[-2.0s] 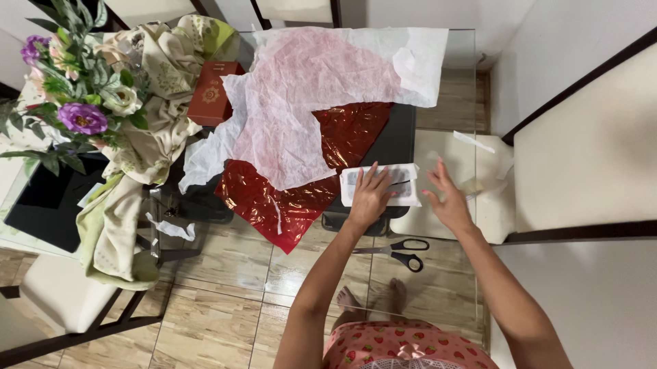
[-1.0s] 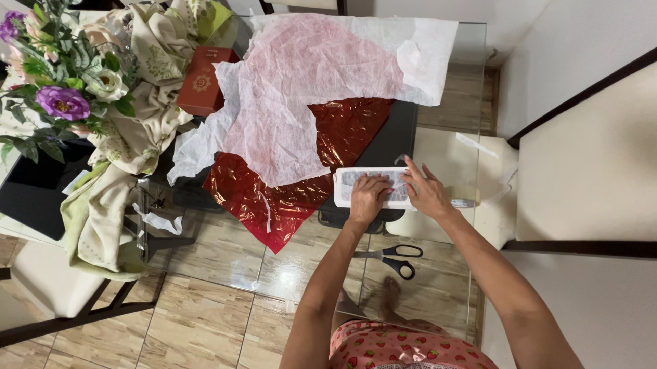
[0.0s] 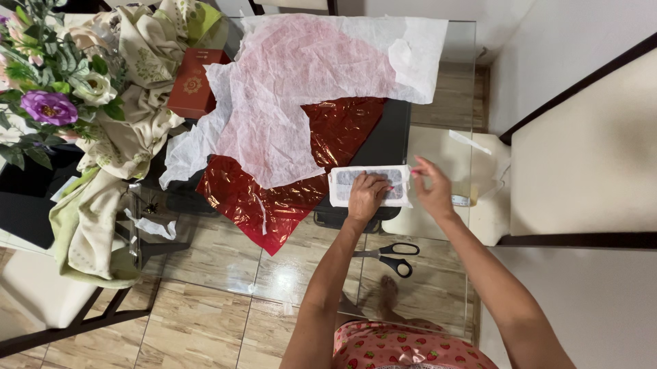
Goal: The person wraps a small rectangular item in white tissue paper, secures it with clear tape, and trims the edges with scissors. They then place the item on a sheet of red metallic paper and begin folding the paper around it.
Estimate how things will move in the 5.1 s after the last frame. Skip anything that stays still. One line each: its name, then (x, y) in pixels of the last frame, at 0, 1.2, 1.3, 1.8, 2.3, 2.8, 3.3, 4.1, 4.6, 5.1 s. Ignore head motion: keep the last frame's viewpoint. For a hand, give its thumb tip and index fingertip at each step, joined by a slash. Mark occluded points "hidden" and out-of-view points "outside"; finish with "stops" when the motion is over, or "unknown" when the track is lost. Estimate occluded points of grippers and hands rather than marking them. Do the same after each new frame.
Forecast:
right hand: (414, 175)/(415, 155) (401, 184)/(401, 179) (402, 184)/(400, 179) (396, 180)/(401, 174) (400, 177)/(415, 155) (420, 190)/(442, 164) (398, 195)/(406, 173) (400, 187)/(404, 184) (398, 188)/(403, 186) (398, 189)/(410, 187)

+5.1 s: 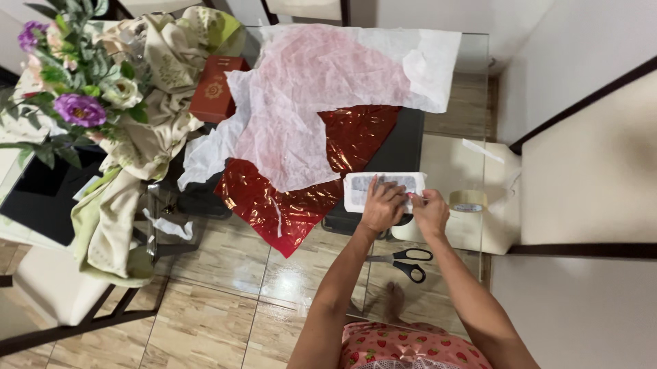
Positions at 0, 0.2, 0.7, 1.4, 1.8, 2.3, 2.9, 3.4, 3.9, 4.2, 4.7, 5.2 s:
small rectangular item wrapped in white tissue: (384, 193) (385, 193) (385, 192) (385, 192) (381, 193) (387, 191) (399, 191) stops
left hand: (402, 206)/(404, 198) (402, 206)/(404, 195) (401, 206)/(401, 196) (354, 195)/(348, 189) (351, 197)/(346, 193) (352, 195)/(349, 187) (371, 189)/(363, 184) (370, 192)/(359, 182) (390, 214)/(366, 188) (385, 213)/(365, 191) (385, 208)/(365, 190) (363, 188)/(354, 180)
right hand: (412, 196)/(424, 194) (411, 196)/(430, 192) (410, 195)/(432, 188) (408, 194)/(423, 185) (408, 192)/(418, 183) (424, 194)/(422, 185) (435, 191)/(433, 183) (413, 196)/(422, 184) (413, 196)/(422, 182) (416, 197)/(422, 181) stops

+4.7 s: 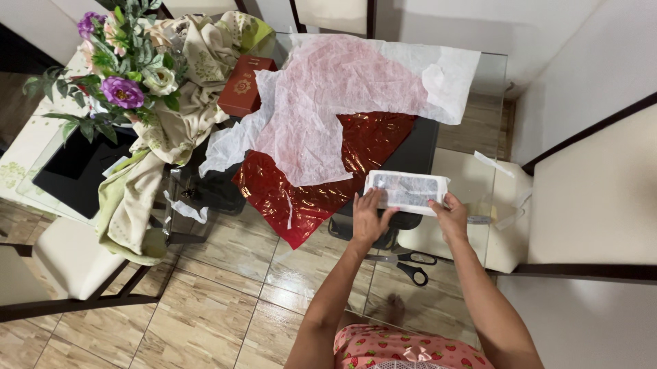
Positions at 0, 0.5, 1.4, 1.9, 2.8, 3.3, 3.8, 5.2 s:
left hand: (397, 209)/(378, 191) (376, 189)/(368, 181) (368, 188)/(356, 178) (364, 185)/(361, 184) (412, 212)/(416, 195) (411, 210)/(421, 199) stops
right hand: (430, 202)/(436, 192) (430, 202)/(436, 191) (428, 203)/(433, 191) (427, 203)/(434, 192) (428, 203)/(433, 192) (438, 197)/(435, 190) (439, 194)/(439, 193) (443, 187)/(438, 183)

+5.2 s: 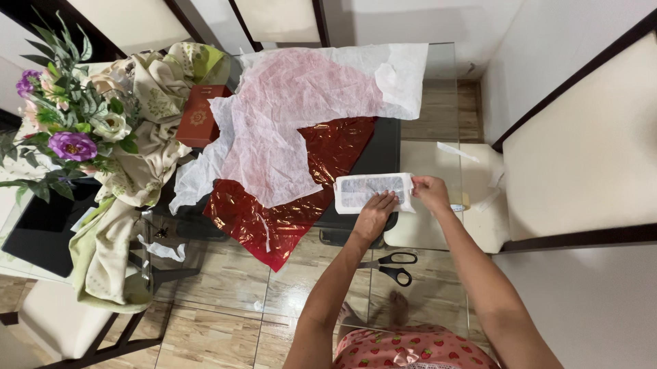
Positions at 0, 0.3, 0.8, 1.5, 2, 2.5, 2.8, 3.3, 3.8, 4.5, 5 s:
roll of clear tape: (458, 202) (458, 202) (458, 202) (458, 202) (452, 198) (477, 206) (489, 216) (461, 232) (428, 260) (412, 266) (448, 245)
left hand: (387, 210)/(395, 198) (388, 210)/(395, 198) (388, 208)/(396, 196) (391, 195)/(386, 186) (388, 201)/(388, 194) (418, 214)/(418, 205) (444, 226)/(444, 216) (453, 228)/(449, 212) (410, 237)/(408, 230) (362, 238)/(363, 235) (341, 211)/(342, 209)
right hand: (417, 182)/(412, 178) (411, 184)/(411, 182) (410, 184)/(410, 181) (472, 200)/(463, 183) (448, 208)/(451, 191) (461, 205)/(465, 194) (472, 198)/(476, 198) (463, 228)/(463, 226) (434, 259)/(424, 228) (412, 277)/(400, 251) (431, 244)/(428, 231)

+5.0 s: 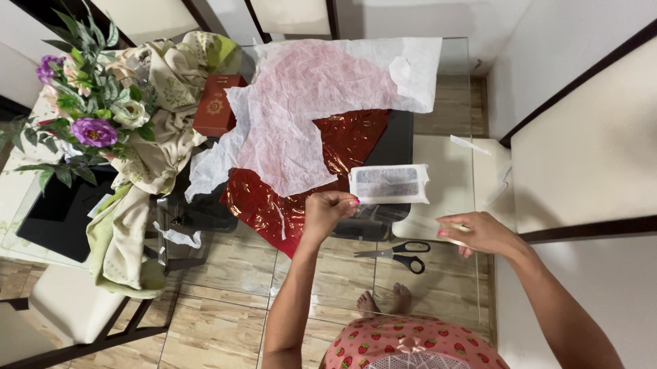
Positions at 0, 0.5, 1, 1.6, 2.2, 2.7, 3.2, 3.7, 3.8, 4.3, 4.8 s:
roll of clear tape: (459, 235) (466, 239) (477, 211) (463, 193) (459, 189) (451, 187) (455, 183) (467, 184) stops
left hand: (352, 200)/(353, 198) (341, 198)/(344, 198) (344, 186)/(346, 184) (343, 180)/(343, 181) (345, 182)/(344, 182) (347, 181)/(345, 182) (348, 182)/(345, 182) (348, 184)/(344, 183) (348, 184)/(344, 184) (347, 185)/(339, 180) (355, 183)/(350, 184)
right hand: (441, 233)/(438, 222) (446, 231)/(439, 222) (451, 200)/(449, 193) (439, 183)/(456, 186) (433, 186)/(456, 183) (430, 184)/(448, 177) (429, 184)/(446, 177) (426, 186)/(436, 178) (426, 185)/(433, 177) (429, 182)/(428, 180) (428, 183)/(427, 181)

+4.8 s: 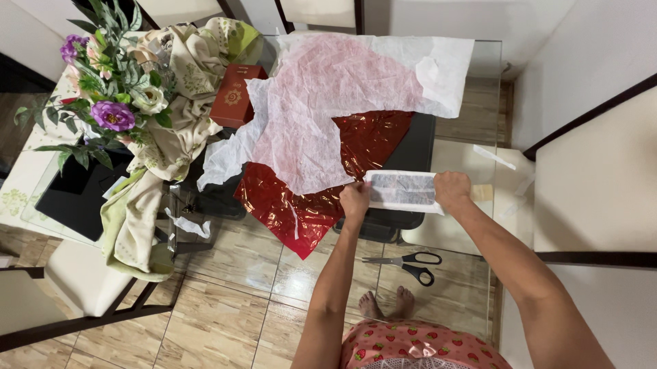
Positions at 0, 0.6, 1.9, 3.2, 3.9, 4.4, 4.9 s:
small rectangular item wrapped in white tissue: (402, 191) (410, 195) (416, 198) (417, 199) (420, 198) (420, 194) (419, 193)
left hand: (369, 184)/(364, 184) (380, 192)/(374, 193) (369, 196)/(364, 182) (382, 199)/(377, 200) (391, 193)/(379, 191) (392, 184)/(381, 183) (390, 182)/(381, 178)
right hand: (445, 190)/(443, 188) (453, 195)/(451, 192) (462, 198)/(461, 195) stops

